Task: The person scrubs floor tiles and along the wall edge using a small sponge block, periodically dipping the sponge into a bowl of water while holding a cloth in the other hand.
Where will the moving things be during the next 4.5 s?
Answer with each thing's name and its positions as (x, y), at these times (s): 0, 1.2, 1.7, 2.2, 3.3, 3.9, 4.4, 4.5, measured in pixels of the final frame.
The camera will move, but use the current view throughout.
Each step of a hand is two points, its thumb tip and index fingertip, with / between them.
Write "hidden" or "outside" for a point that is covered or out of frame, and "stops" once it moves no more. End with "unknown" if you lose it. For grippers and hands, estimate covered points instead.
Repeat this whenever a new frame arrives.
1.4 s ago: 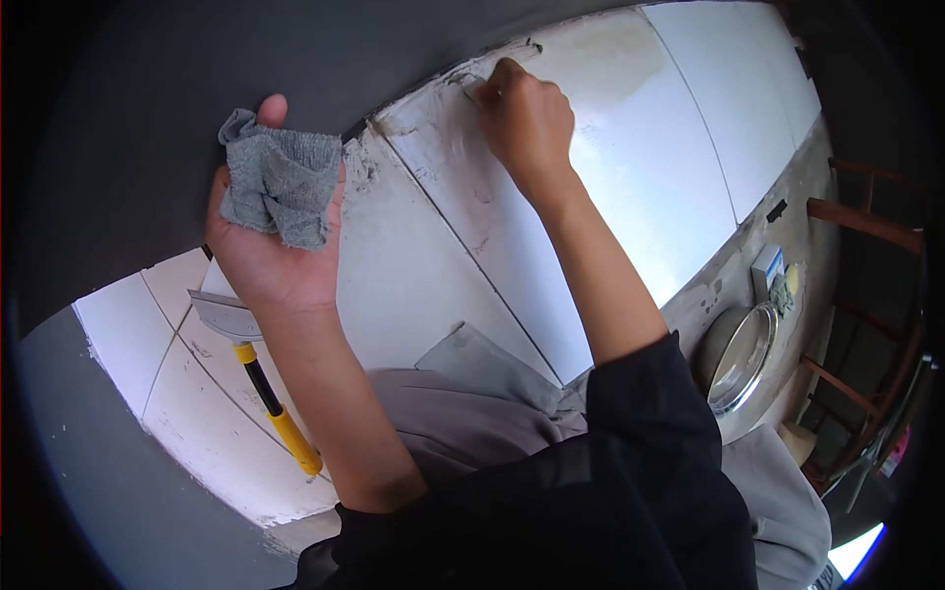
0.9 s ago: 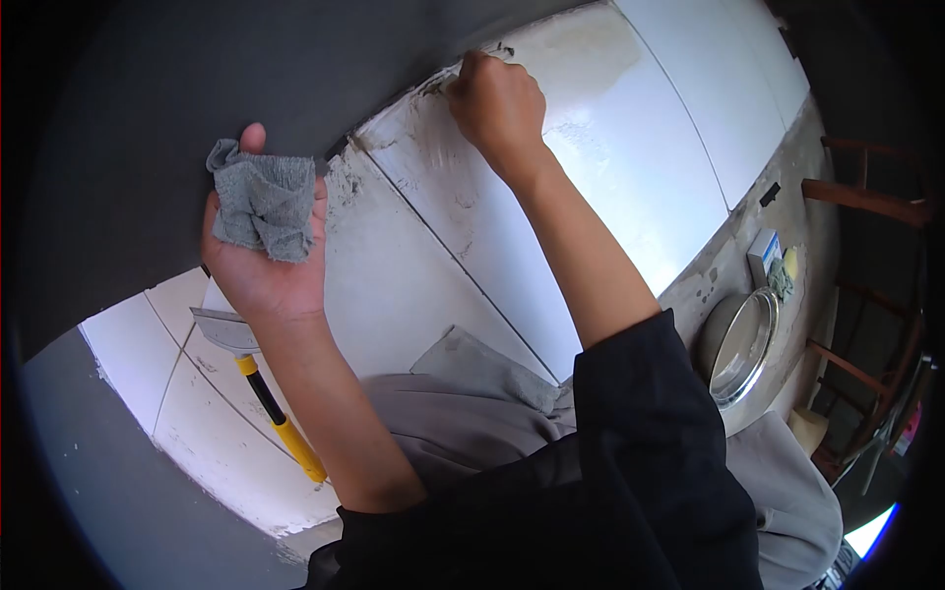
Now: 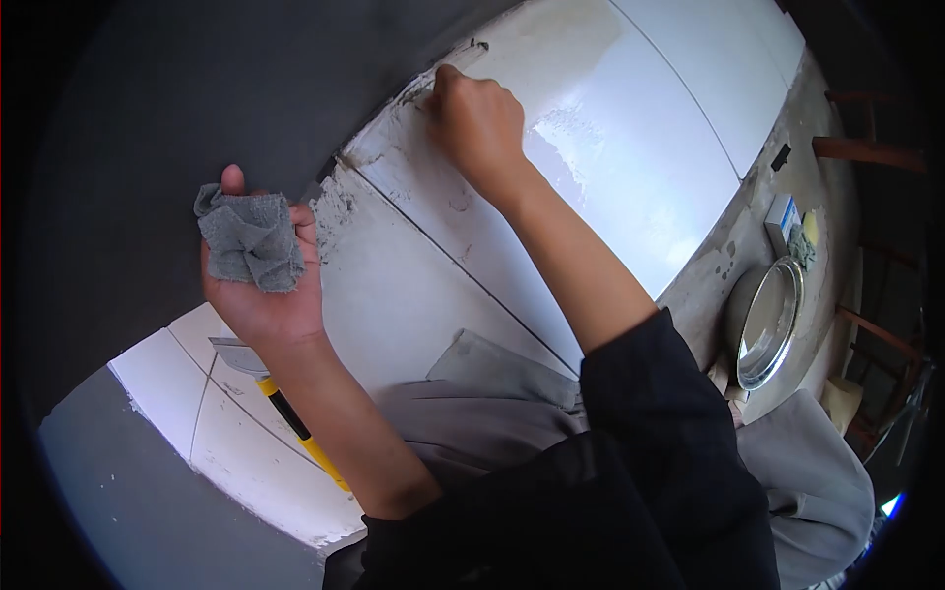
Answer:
crumpled gray cloth: (251, 237) (257, 235) (256, 237) (272, 222) (335, 214) (326, 220) stops
small white sponge block: hidden (457, 182) (459, 164) (440, 130) (755, 321) (768, 317) (766, 302) (762, 304)
left hand: (210, 220)/(227, 174) (215, 222)/(232, 177) (214, 221)/(230, 174) (230, 214)/(247, 162) (298, 203)/(319, 160) (290, 209)/(312, 161) stops
right hand: (437, 100)/(448, 99) (461, 183)/(474, 180) (462, 163)/(476, 162) (447, 133)/(457, 129) (757, 323)/(768, 319) (763, 324)/(770, 308) (755, 313)/(773, 300) (756, 314)/(773, 302)

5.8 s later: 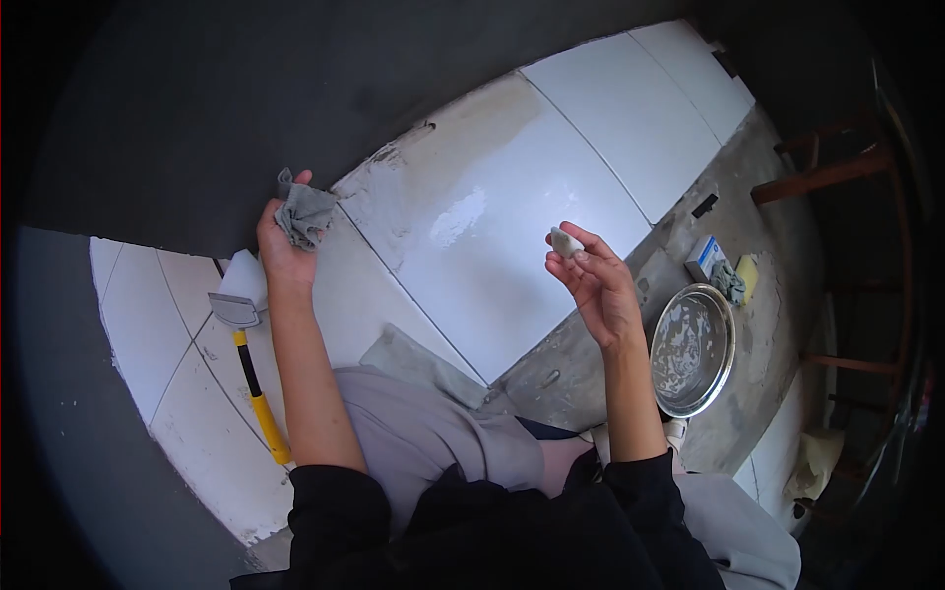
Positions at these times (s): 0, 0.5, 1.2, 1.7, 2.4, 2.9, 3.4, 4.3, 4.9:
crumpled gray cloth: (303, 211) (283, 207) stops
small white sponge block: (565, 243) (379, 160) (381, 158) (366, 170) (362, 171) (385, 152) (354, 176) (414, 138) (388, 143)
left hand: (280, 199)/(299, 173) (255, 192)/(269, 170) (252, 197)/(270, 173) stops
right hand: (577, 248)/(564, 228) (381, 169)/(379, 148) (379, 159)/(372, 149) (365, 169)/(360, 157) (359, 172)/(354, 161) (380, 155)/(379, 145) (353, 174)/(353, 170) (410, 145)/(412, 129) (389, 150)/(386, 138)

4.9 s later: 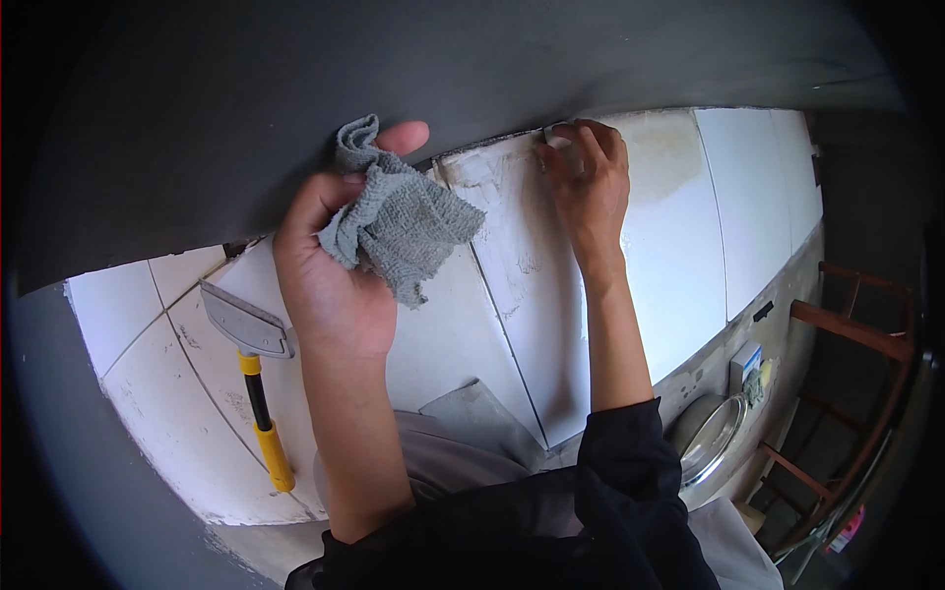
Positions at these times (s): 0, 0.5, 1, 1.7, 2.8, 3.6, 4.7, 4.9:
crumpled gray cloth: (400, 220) (399, 219) (397, 219) (382, 219) (369, 222) (362, 221) stops
small white sponge block: (560, 139) (538, 143) (528, 154) (461, 169) (464, 164) (492, 155) (512, 149) (525, 146)
left hand: (330, 182)/(379, 134) (330, 184)/(379, 132) (329, 186)/(378, 131) (306, 169)/(372, 122) (284, 181)/(346, 127) (279, 180)/(341, 131) stops
right hand: (555, 147)/(561, 131) (533, 153)/(541, 134) (514, 155)/(518, 134) (469, 168)/(471, 154) (464, 170)/(468, 155) (479, 164)/(485, 148) (499, 154)/(504, 146) (518, 149)/(521, 138)

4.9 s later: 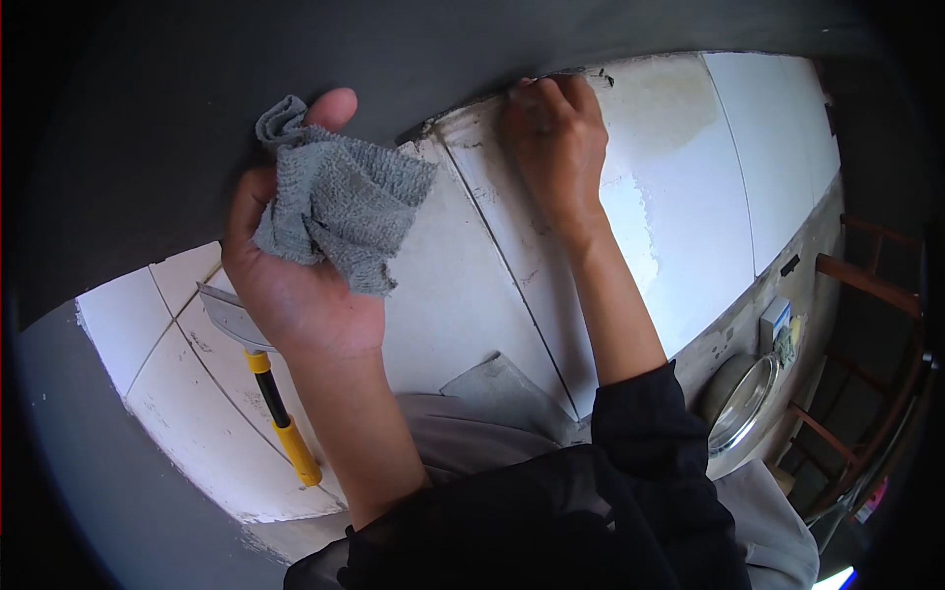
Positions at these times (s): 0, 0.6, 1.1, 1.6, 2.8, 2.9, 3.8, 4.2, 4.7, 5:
small white sponge block: (524, 97) (496, 111) (491, 109) (481, 114) (515, 100) (458, 122) (575, 97) (569, 96) (536, 107) (575, 96)
right hand: (516, 101)/(518, 89) (496, 112)/(495, 100) (487, 113)/(489, 98) (481, 119)/(480, 107) (510, 97)/(513, 89) (470, 124)/(467, 109) (555, 89)/(556, 82) (556, 87)/(558, 79) (535, 99)/(533, 94) (561, 87)/(563, 81)

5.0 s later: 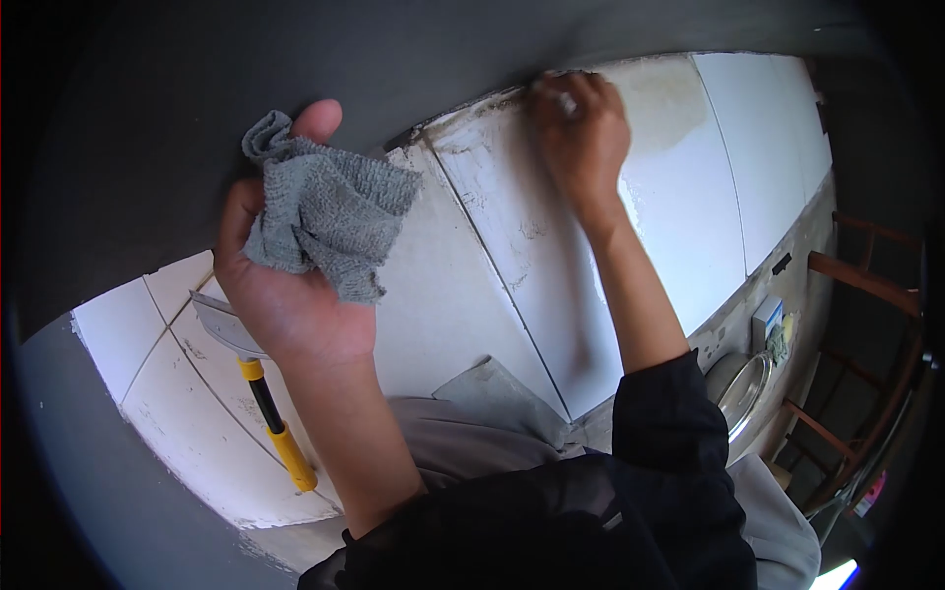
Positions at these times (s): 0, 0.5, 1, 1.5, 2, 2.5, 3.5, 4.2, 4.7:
small white sponge block: (563, 100) (571, 103) (542, 109) (453, 129) (479, 112) (447, 130) (537, 139) (553, 93) (535, 105)
right hand: (549, 91)/(551, 85) (555, 95)/(557, 85) (530, 100)/(535, 89) (448, 133)/(451, 123) (472, 119)/(479, 108) (444, 139)/(451, 125) (549, 153)/(550, 133) (554, 100)/(554, 89) (542, 100)/(541, 92)

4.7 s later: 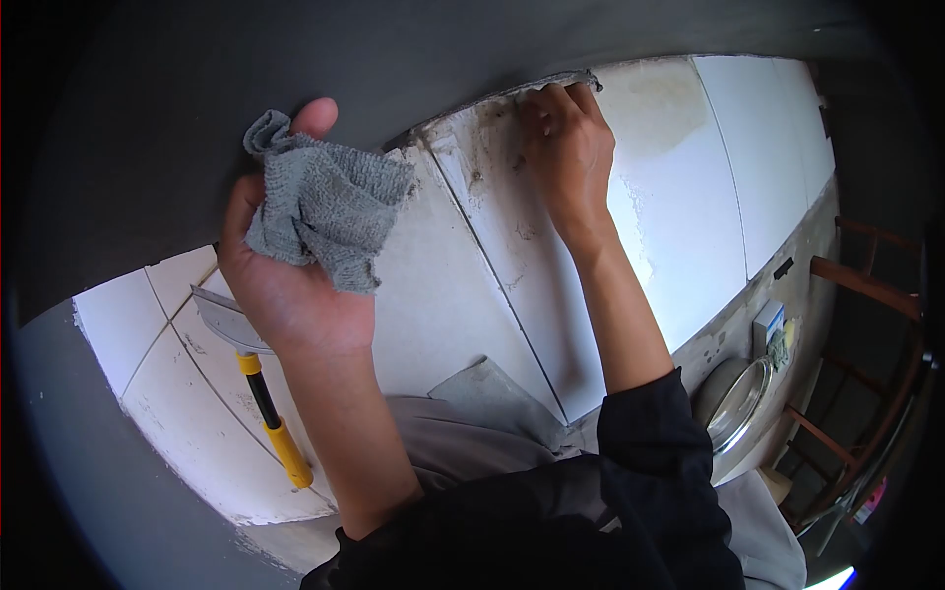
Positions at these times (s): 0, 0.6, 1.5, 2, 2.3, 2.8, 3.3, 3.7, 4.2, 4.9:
small white sponge block: (532, 106) (556, 100) (558, 84) (542, 93) (538, 94) (550, 88) (551, 92) (565, 92) (518, 104) (535, 96)
right hand: (539, 102)/(538, 94) (554, 90)/(553, 92) (563, 89)/(561, 82) (555, 95)/(546, 82) (549, 98)/(548, 84) (543, 99)/(554, 80) (544, 95)/(546, 80) (547, 88)/(550, 75) (511, 111)/(514, 97) (520, 101)/(528, 88)

